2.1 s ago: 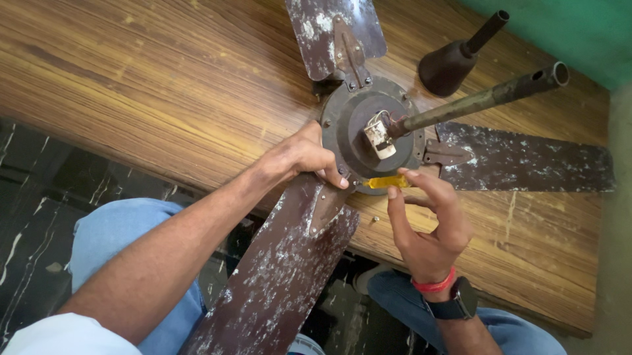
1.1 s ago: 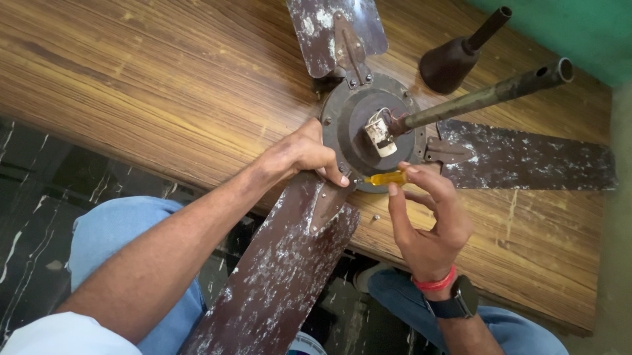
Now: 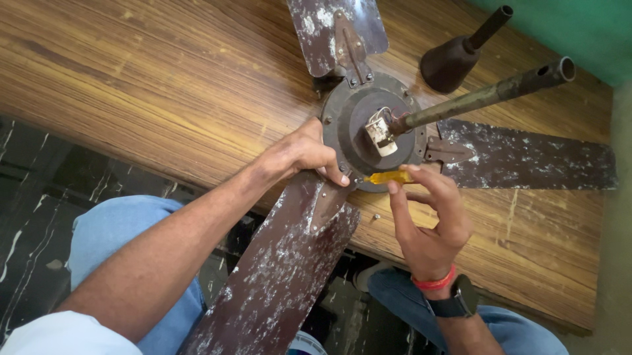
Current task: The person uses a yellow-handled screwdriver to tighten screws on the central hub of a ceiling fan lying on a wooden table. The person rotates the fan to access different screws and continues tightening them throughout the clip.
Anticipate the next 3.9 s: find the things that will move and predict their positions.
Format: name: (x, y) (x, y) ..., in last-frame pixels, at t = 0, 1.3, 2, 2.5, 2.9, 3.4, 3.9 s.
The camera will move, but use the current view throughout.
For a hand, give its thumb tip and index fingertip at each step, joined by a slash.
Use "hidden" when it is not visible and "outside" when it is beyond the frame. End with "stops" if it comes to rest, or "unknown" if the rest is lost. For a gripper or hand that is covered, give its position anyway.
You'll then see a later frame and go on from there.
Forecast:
yellow-handled screwdriver: (387, 177) (390, 179) (393, 194) (383, 198) (388, 198) (404, 202) (387, 246)
small metal screw: (357, 180) (358, 181) (358, 180) (359, 180) (360, 181) (380, 196) hidden
left hand: (340, 178)/(342, 157) (341, 178)/(344, 154) (341, 177)/(346, 157) (342, 178)/(348, 155) (341, 177)/(349, 153) (341, 176)/(354, 149) (340, 176)/(346, 153)
right hand: (393, 183)/(415, 164) (401, 185)/(418, 165) (369, 190)/(374, 177) (362, 188)/(366, 176) (362, 189)/(368, 176) (384, 200)/(384, 196) (372, 259)/(371, 259)

